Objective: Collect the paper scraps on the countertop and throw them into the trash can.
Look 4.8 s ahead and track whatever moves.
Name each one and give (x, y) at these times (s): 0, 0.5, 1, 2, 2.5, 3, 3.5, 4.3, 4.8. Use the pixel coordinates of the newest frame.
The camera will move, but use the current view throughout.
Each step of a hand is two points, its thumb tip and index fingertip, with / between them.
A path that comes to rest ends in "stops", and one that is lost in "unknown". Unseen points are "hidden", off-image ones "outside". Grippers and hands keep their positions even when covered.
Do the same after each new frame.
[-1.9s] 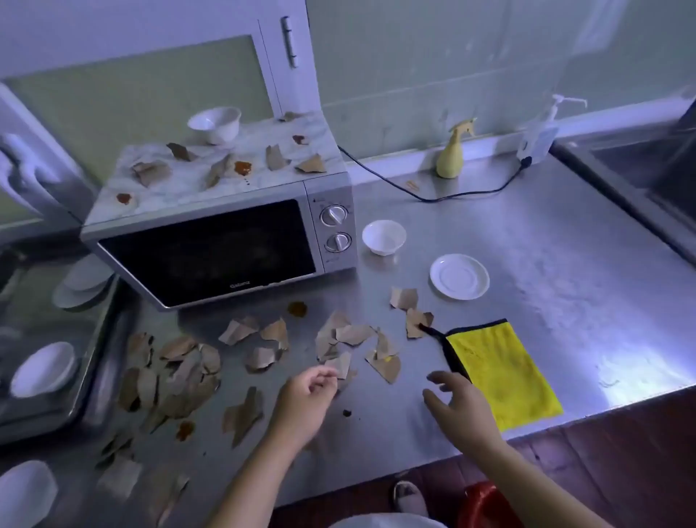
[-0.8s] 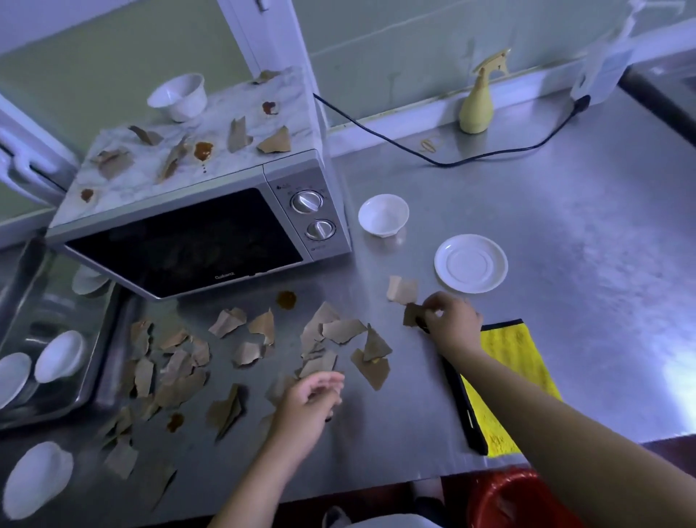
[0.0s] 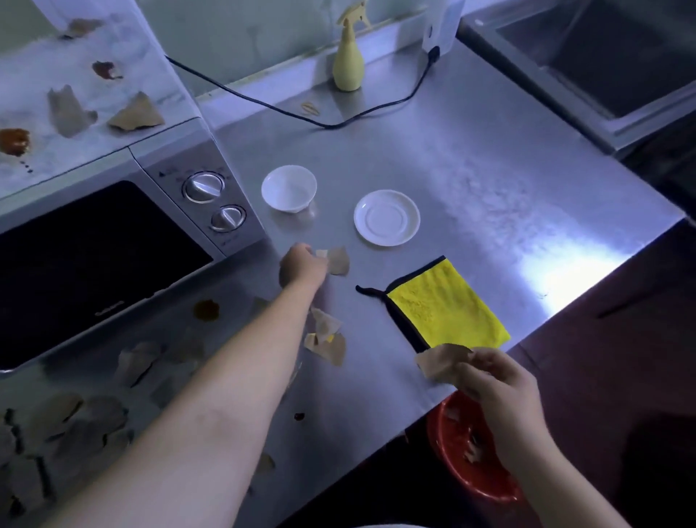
bunch of brown paper scraps: (444, 363) (364, 374) (281, 431) (348, 450) (217, 485) (223, 490) (328, 438) (423, 372) (380, 376)
brown paper scrap: (334, 260) (357, 331) hidden hidden hidden hidden hidden hidden hidden
brown paper scrap: (271, 368) (271, 368) (271, 368) (266, 383) (246, 453) (250, 457) hidden hidden hidden
brown paper scrap: (278, 379) (278, 379) (278, 379) (278, 379) (278, 379) (278, 379) (278, 379) (280, 364) (252, 371)
left hand: (318, 261)/(314, 256) (335, 330)/(339, 315) (277, 428)/(287, 401) (257, 393)/(251, 400) (232, 464)/(218, 450) (239, 469)/(225, 463) (304, 447)/(299, 410) (274, 381)/(280, 369) (255, 403)/(264, 396)
right hand: (451, 375)/(453, 366) (389, 371)/(397, 373) (324, 410)/(320, 384) (382, 436)/(376, 417) (265, 457)/(253, 437) (264, 464)/(253, 449) (354, 425)/(351, 411) (430, 364)/(427, 355) (391, 363)/(389, 358)

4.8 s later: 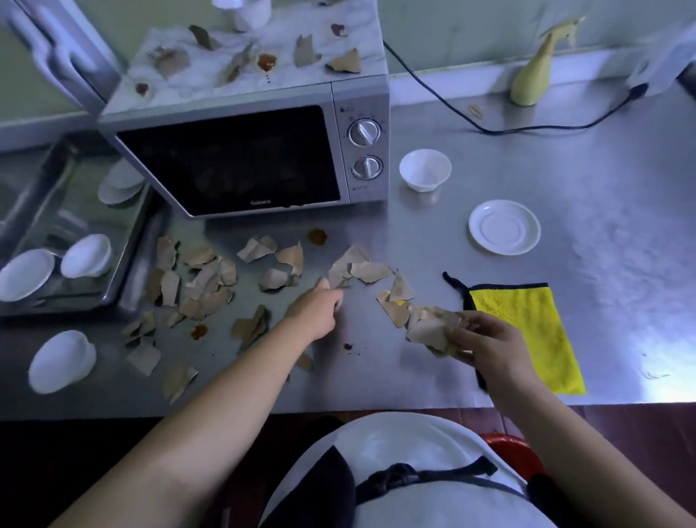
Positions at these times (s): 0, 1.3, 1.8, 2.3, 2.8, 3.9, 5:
bunch of brown paper scraps: (434, 329) (257, 348) (294, 371) (306, 403) (242, 354) (329, 441) (356, 345)
brown paper scrap: (329, 292) (247, 344) hidden hidden hidden hidden hidden
brown paper scrap: hidden (238, 362) (238, 362) (242, 359) (166, 353) hidden hidden
brown paper scrap: (303, 360) (303, 360) (303, 360) (303, 360) hidden (304, 355) (351, 331)
left hand: (321, 315)/(330, 312) (248, 346)/(239, 333) (260, 366)/(258, 357) (262, 361)/(268, 355) (225, 349)/(216, 350) (297, 355)/(296, 332) (338, 341)/(333, 339)
right hand: (447, 332)/(447, 327) (266, 346)/(267, 337) (307, 381)/(302, 368) (315, 413)/(316, 401) (253, 367)/(258, 355) (331, 455)/(337, 443) (352, 367)/(358, 350)

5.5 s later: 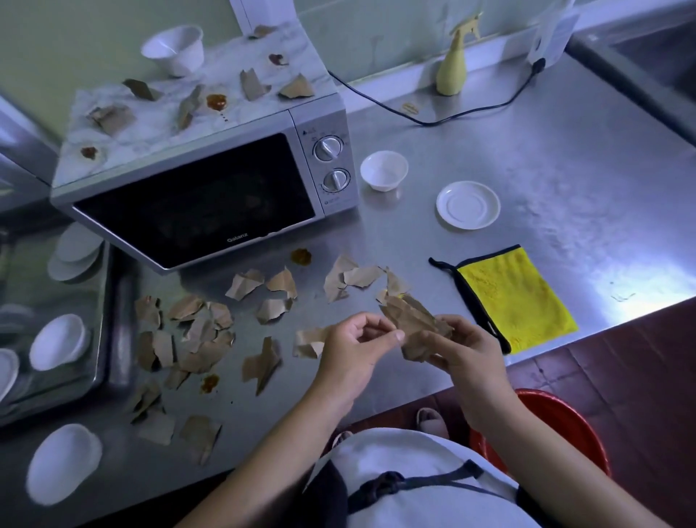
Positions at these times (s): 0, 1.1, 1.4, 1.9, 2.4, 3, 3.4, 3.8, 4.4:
bunch of brown paper scraps: (416, 326) (432, 311) (420, 307) (431, 317) (469, 314) (527, 388) (518, 405) (459, 364) (422, 371)
brown paper scrap: (311, 342) (404, 320) (414, 312) (432, 319) hidden hidden hidden hidden hidden
brown paper scrap: (394, 282) (394, 282) (394, 282) (394, 282) (394, 282) (398, 288) (402, 291) (447, 355) hidden
left hand: (402, 333)/(394, 331) (378, 323)/(365, 322) (390, 322)/(377, 321) (418, 327)/(408, 311) (401, 301)/(396, 299) (396, 289)/(399, 280) (394, 279)/(401, 275) (429, 339)/(425, 329) (402, 351)/(400, 349)
right hand: (419, 338)/(424, 326) (438, 317)/(440, 312) (424, 320)/(418, 304) (456, 310)/(435, 311) (478, 322)/(482, 309) (538, 404)/(541, 380) (529, 421)/(535, 401) (467, 376)/(468, 356) (432, 384)/(433, 361)

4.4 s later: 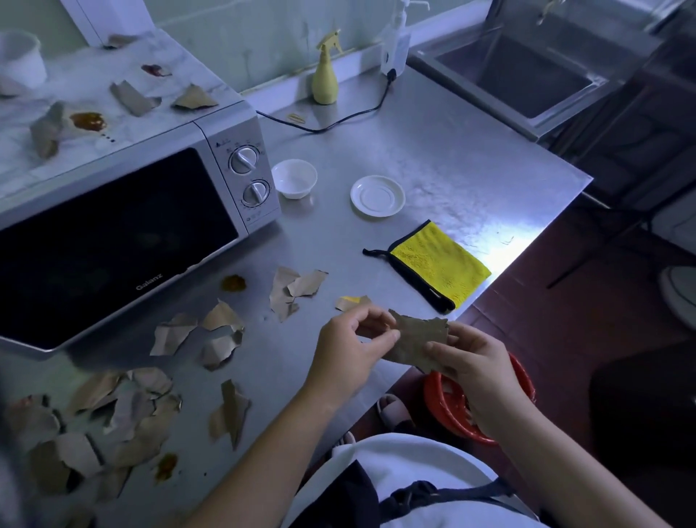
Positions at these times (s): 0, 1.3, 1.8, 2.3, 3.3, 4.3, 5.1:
bunch of brown paper scraps: (418, 341) (445, 358) (391, 353) (415, 351) (439, 351) (423, 356) (467, 336)
yellow-stained paper scrap: (351, 303) (412, 316) (384, 346) (412, 348) (434, 348) hidden hidden
brown paper scrap: (308, 283) (308, 283) (308, 283) (308, 283) (371, 306) hidden hidden
brown paper scrap: (283, 286) (283, 286) (283, 286) (283, 286) (283, 286) (283, 286) (312, 259)
left hand: (394, 330)/(393, 328) (402, 323)/(404, 315) (365, 345)/(369, 334) (336, 308)/(336, 305) (365, 311)/(367, 304) (306, 304)/(300, 305) (302, 260)/(300, 253)
right hand: (428, 350)/(422, 329) (455, 368)/(455, 347) (404, 362)/(395, 341) (427, 358)/(422, 340) (448, 358)/(447, 342) (436, 367)/(432, 351) (476, 346)/(474, 327)

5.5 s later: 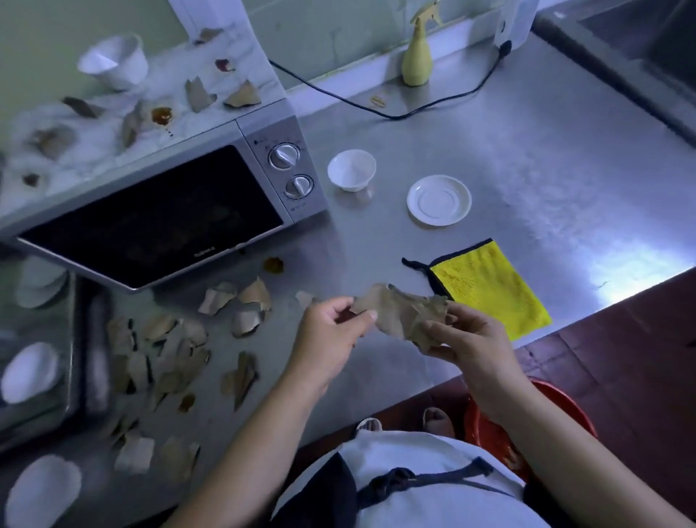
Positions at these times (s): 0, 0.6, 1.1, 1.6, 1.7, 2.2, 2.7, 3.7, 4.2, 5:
bunch of brown paper scraps: (419, 318) (363, 354) (349, 371) (325, 362) (319, 366) (261, 399) (198, 441) (223, 442) (207, 428) (244, 378)
brown paper scrap: (381, 307) (355, 358) hidden hidden hidden hidden hidden hidden hidden hidden
long brown paper scrap: (245, 378) (245, 378) (245, 378) (242, 363) (242, 362) (211, 387) (209, 446) hidden hidden hidden
brown paper scrap: (179, 458) (179, 458) (179, 458) (179, 458) (179, 458) (179, 458) (179, 458) (179, 458) (182, 465) (189, 403)
left hand: (376, 310)/(377, 310) (345, 368)/(335, 387) (286, 400)/(273, 399) (243, 376)/(234, 368) (237, 372)/(234, 374) (201, 391)/(188, 370) (191, 441)/(189, 439) (180, 469)/(171, 448) (177, 468)/(171, 446) (171, 401)/(158, 395)
right hand: (424, 328)/(419, 306) (373, 355)/(364, 342) (360, 366)/(351, 364) (340, 367)/(330, 351) (331, 373)/(327, 354) (271, 404)/(266, 384) (202, 441)/(186, 429) (233, 447)/(229, 427) (219, 427)/(204, 415) (247, 376)/(237, 371)

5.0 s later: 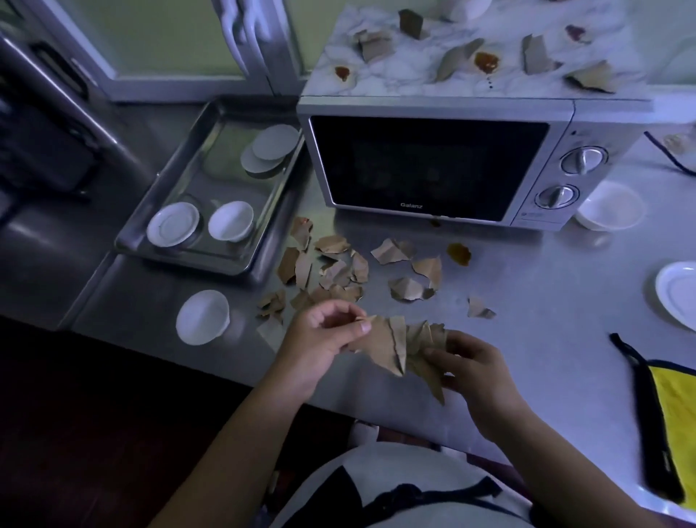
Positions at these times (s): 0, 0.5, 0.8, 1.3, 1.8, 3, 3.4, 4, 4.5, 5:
bunch of brown paper scraps: (424, 351) (445, 369) (481, 378) (573, 390) (592, 395) (629, 407) (634, 403) (566, 376) (555, 404) outside
brown paper scrap: (382, 343) (438, 366) (473, 372) hidden hidden hidden hidden hidden hidden hidden
small brown paper scrap: hidden hidden hidden (377, 331) (408, 315) hidden hidden hidden hidden hidden
brown paper scrap: (408, 288) (408, 288) (408, 288) (408, 288) (408, 288) (414, 291) (409, 289) (540, 372) hidden hidden
left hand: (368, 330)/(364, 319) (418, 349)/(421, 350) (416, 344)/(416, 342) (384, 337)/(368, 318) (402, 318)/(400, 309) (410, 295)/(405, 286) (407, 297)/(401, 286) (542, 381)/(541, 360) (529, 393)/(547, 358) outside/(591, 525)
right hand: (428, 351)/(422, 340) (450, 370)/(440, 356) (492, 376)/(487, 362) (582, 388)/(580, 374) (603, 395)/(600, 380) (644, 412)/(640, 392) (648, 410)/(647, 389) (571, 373)/(569, 360) (572, 401)/(548, 388) outside

